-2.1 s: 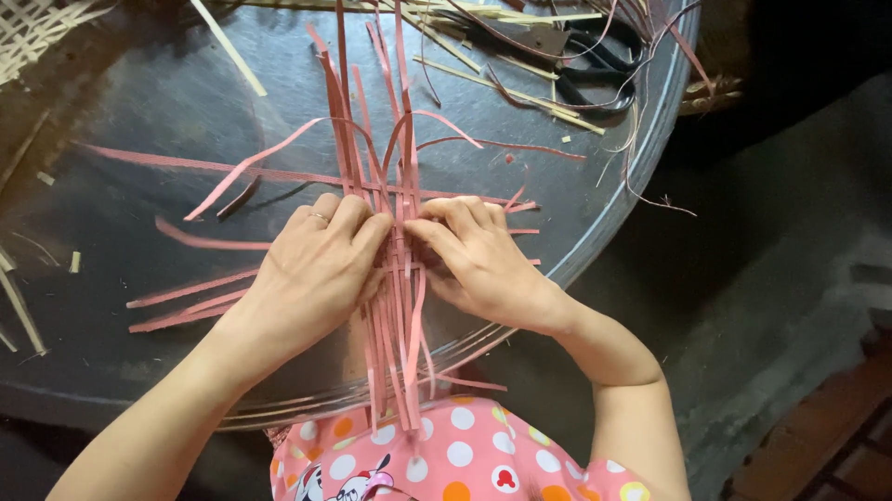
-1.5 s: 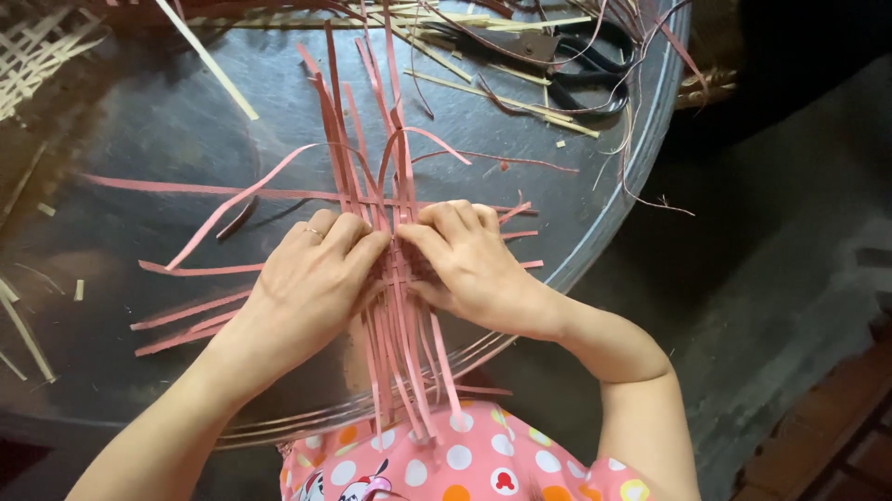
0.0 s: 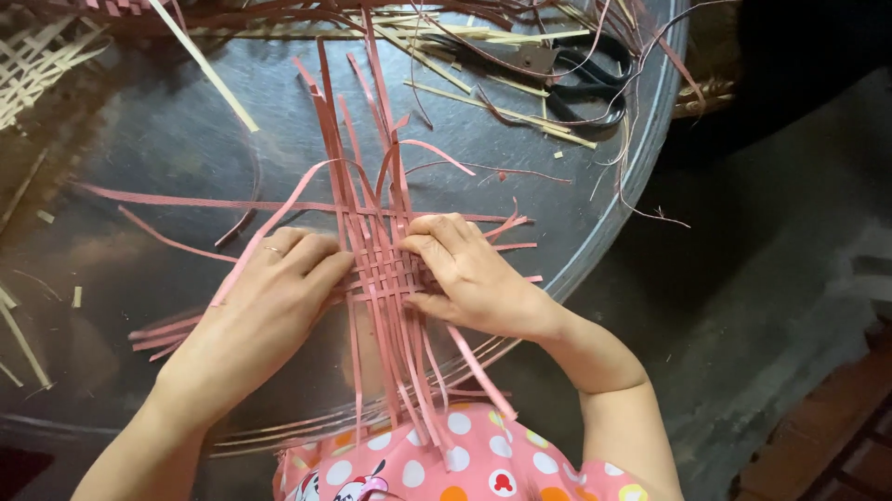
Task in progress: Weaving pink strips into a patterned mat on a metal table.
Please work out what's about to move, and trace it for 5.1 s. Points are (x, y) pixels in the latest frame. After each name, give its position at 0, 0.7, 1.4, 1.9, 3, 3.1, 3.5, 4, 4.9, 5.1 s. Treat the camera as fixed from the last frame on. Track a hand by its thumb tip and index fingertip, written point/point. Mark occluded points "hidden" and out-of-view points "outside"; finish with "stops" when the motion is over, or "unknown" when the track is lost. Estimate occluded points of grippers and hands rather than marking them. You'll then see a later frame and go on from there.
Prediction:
left hand: (351, 295)/(362, 270) (357, 285)/(353, 286) (385, 280)/(360, 260) (381, 287)/(356, 236) (381, 284)/(365, 237) (384, 283)/(365, 246) (386, 282)/(376, 239) (386, 280)/(378, 241) (384, 285)/(374, 242) (378, 306)/(372, 243)
right hand: (404, 293)/(403, 244) (405, 301)/(403, 245) (405, 296)/(405, 241) (406, 305)/(407, 237) (405, 300)/(392, 224) (404, 303)/(393, 227) (401, 313)/(392, 234) (402, 314)/(394, 232) (399, 313)/(397, 238) (405, 307)/(394, 233)

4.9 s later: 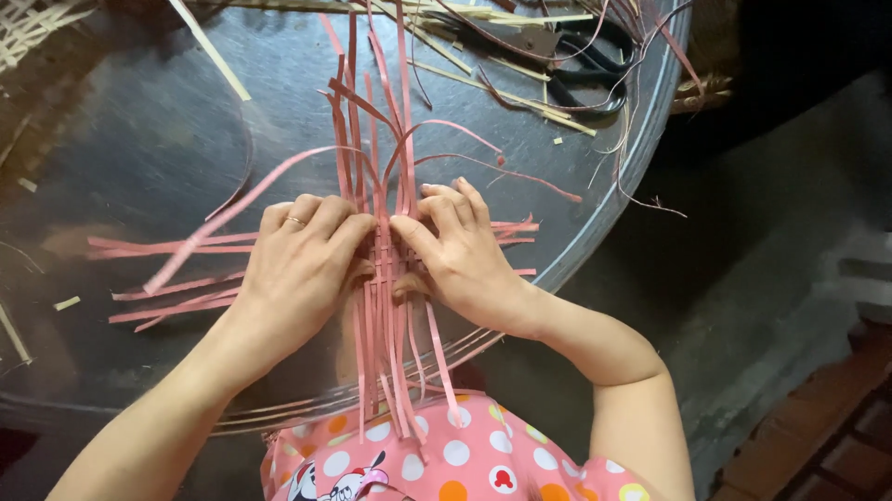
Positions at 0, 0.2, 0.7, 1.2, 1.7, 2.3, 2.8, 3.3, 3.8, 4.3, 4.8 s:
left hand: (379, 267)/(369, 223) (373, 288)/(367, 223) (358, 279)/(373, 229) (371, 266)/(372, 222) (376, 270)/(374, 222) (369, 274)/(377, 227) (366, 279)/(371, 209) (368, 279)/(370, 225) (368, 277)/(375, 218) (361, 284)/(370, 238) (341, 306)/(354, 267)
right hand: (393, 296)/(393, 219) (400, 290)/(390, 214) (413, 271)/(414, 243) (412, 264)/(418, 245) (415, 261)/(416, 244) (415, 262)/(417, 244) (417, 270)/(395, 214) (421, 274)/(386, 210) (418, 275)/(392, 216) (385, 272)/(385, 227) (369, 271)/(367, 224)

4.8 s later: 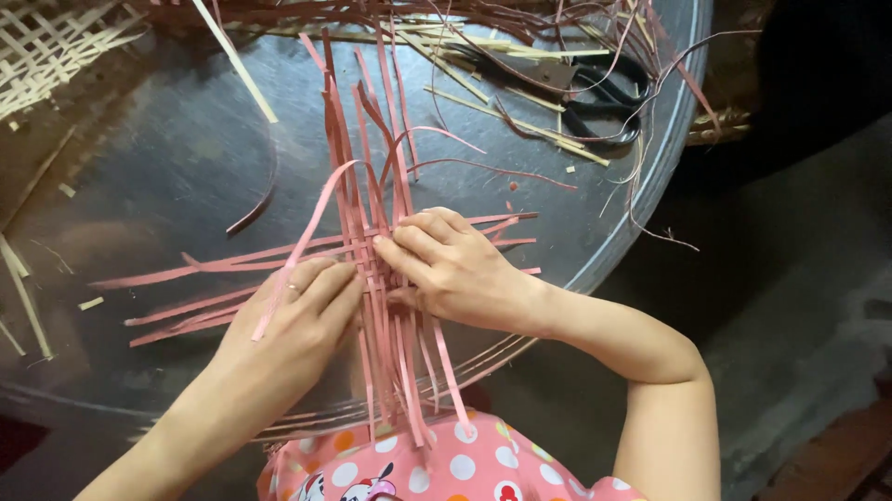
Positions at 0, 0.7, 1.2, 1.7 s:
left hand: (349, 322)/(364, 284) (430, 226)/(426, 208) (465, 38)/(456, 22) (471, 35)/(472, 40)
right hand: (378, 289)/(379, 243) (377, 277)/(362, 268) (352, 316)/(350, 266) (357, 305)/(361, 265)

